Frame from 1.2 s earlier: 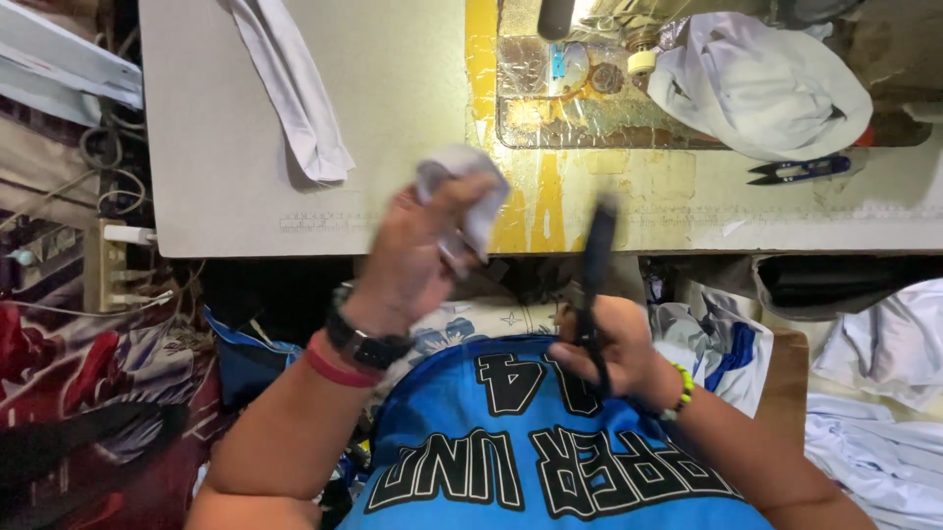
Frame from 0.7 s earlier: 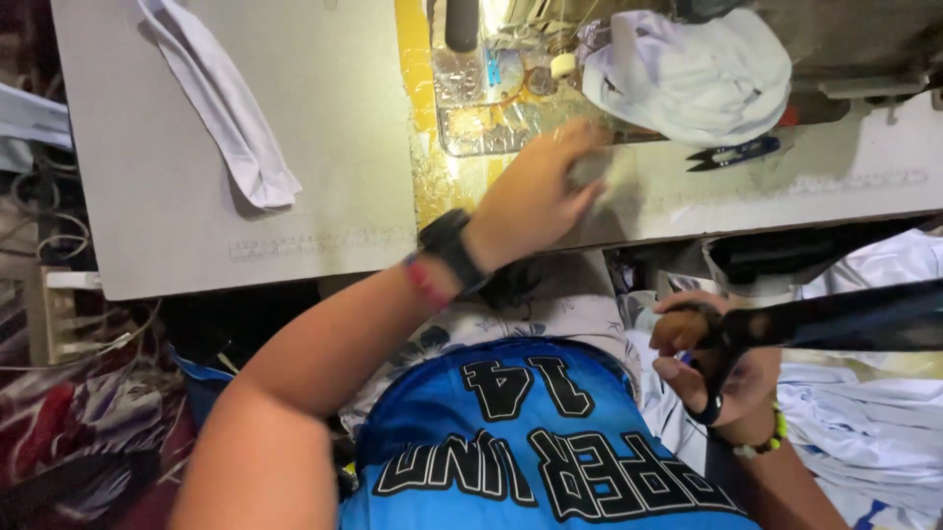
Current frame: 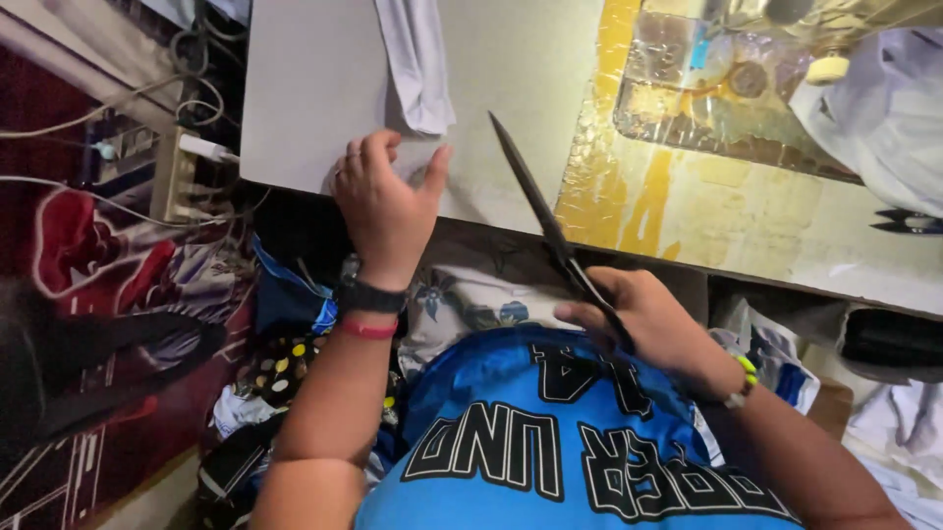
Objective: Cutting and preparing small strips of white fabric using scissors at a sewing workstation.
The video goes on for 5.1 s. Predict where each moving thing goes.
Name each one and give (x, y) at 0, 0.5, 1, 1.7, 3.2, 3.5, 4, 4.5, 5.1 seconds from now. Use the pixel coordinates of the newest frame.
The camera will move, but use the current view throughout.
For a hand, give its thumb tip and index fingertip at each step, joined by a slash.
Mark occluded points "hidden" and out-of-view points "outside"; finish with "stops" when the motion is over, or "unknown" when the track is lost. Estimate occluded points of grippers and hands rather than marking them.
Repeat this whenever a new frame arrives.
large black scissors: (557, 243) (504, 214) (491, 218) (475, 237) (647, 159) (634, 156) (674, 152) (596, 254) (594, 229)
white fabric strip: (413, 56) (413, 56) (413, 56) (413, 56) (526, 235) (518, 228) (541, 194) (537, 138) (544, 145)
left hand: (443, 152)/(399, 146) (391, 160)/(390, 156) (398, 129)/(393, 128) (380, 150)/(385, 154) (567, 253)/(556, 227) (552, 230)/(537, 220) (559, 167)/(543, 184) (568, 109)/(550, 125) (577, 122)/(566, 130)
right hand: (556, 315)/(587, 327) (502, 275)/(530, 290) (490, 269)/(515, 287) (494, 297)/(512, 306) (569, 257)/(598, 241) (567, 251)/(600, 242) (608, 217)/(636, 220) (588, 335)/(590, 322) (571, 297)/(586, 293)

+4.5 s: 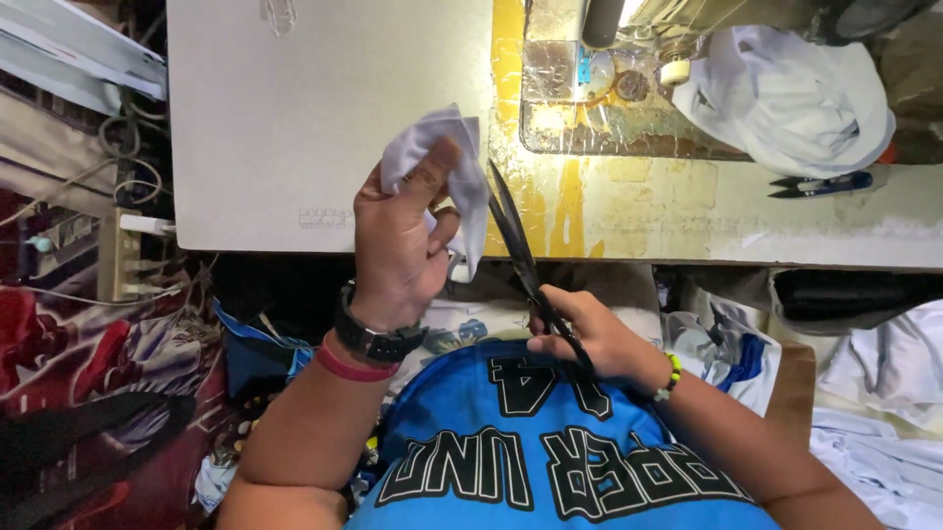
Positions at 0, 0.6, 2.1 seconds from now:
large black scissors: (525, 265) (519, 242) (532, 257)
white fabric strip: (446, 169) (456, 174) (456, 187)
left hand: (450, 143)/(438, 160) (464, 153)/(458, 161) (485, 177)/(475, 163)
right hand: (528, 342)/(532, 329) (508, 309)/(524, 302) (523, 325)/(535, 316)

